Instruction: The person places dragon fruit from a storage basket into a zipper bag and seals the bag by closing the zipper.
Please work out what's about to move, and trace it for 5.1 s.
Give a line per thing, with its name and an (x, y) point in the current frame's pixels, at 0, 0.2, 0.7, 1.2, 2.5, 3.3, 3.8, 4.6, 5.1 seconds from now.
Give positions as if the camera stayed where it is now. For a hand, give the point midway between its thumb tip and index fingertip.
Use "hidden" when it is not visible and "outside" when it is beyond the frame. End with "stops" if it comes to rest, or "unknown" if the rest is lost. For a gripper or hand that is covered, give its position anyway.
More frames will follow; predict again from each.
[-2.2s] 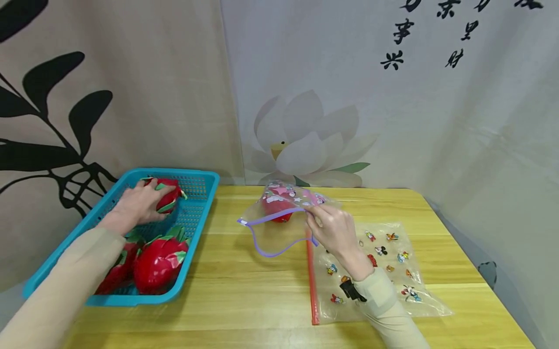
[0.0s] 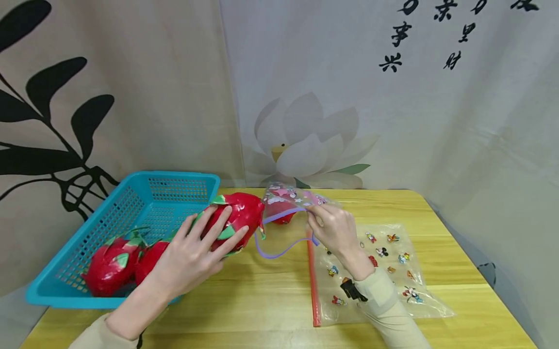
red dragon fruit: (236, 219) (244, 227) (263, 249) (273, 246) (281, 235) (290, 233) (294, 231) (298, 228) (300, 228)
left hand: (229, 238) (237, 246) (257, 266) (267, 263) (284, 250) (296, 246) (300, 243) (305, 238) (305, 238)

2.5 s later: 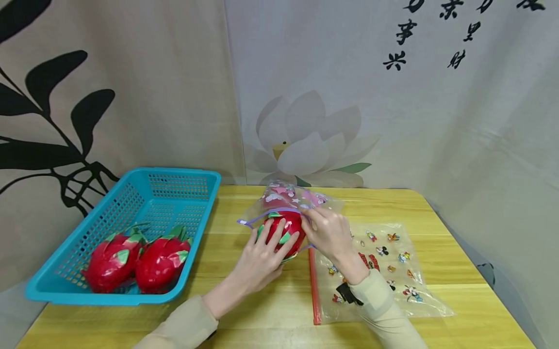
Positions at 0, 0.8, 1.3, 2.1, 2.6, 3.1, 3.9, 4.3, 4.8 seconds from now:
red dragon fruit: (282, 234) (291, 231) (295, 229) (299, 227) stops
left hand: (285, 248) (297, 245) (301, 242) (306, 236) (306, 237) (307, 240) (302, 252) stops
right hand: (297, 214) (300, 216) (303, 215) (305, 212) (308, 212) (309, 215) (309, 224) stops

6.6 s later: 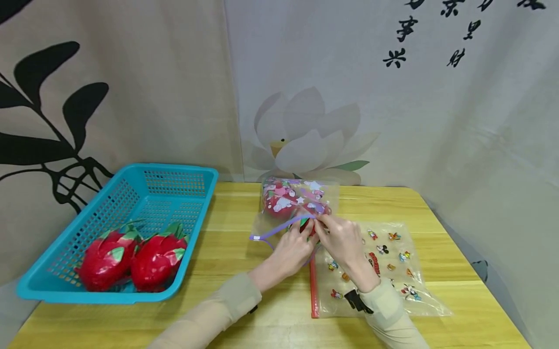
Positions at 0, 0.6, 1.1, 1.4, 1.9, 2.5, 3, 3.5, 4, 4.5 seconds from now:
left hand: (311, 237) (312, 234) (314, 228) (314, 227) (316, 228) (311, 235) (311, 234) (314, 232) (316, 231) (315, 222)

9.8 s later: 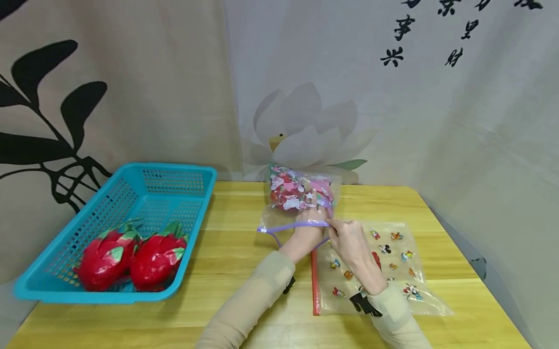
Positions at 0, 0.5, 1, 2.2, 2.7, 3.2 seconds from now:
left hand: (319, 215) (320, 217) (318, 233) (316, 223) (316, 216) (319, 217)

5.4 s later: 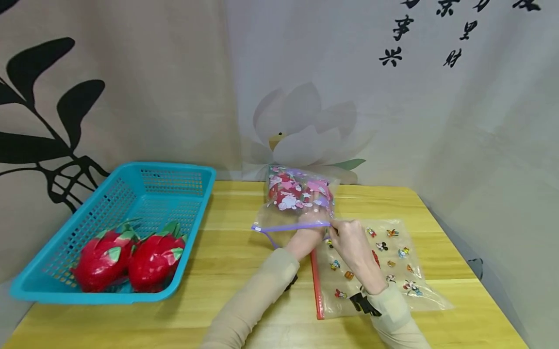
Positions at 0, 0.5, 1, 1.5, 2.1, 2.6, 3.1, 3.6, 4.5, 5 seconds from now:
right hand: (326, 224) (326, 222) (323, 227) (323, 238) (332, 237) (338, 237) (328, 238) (328, 231) stops

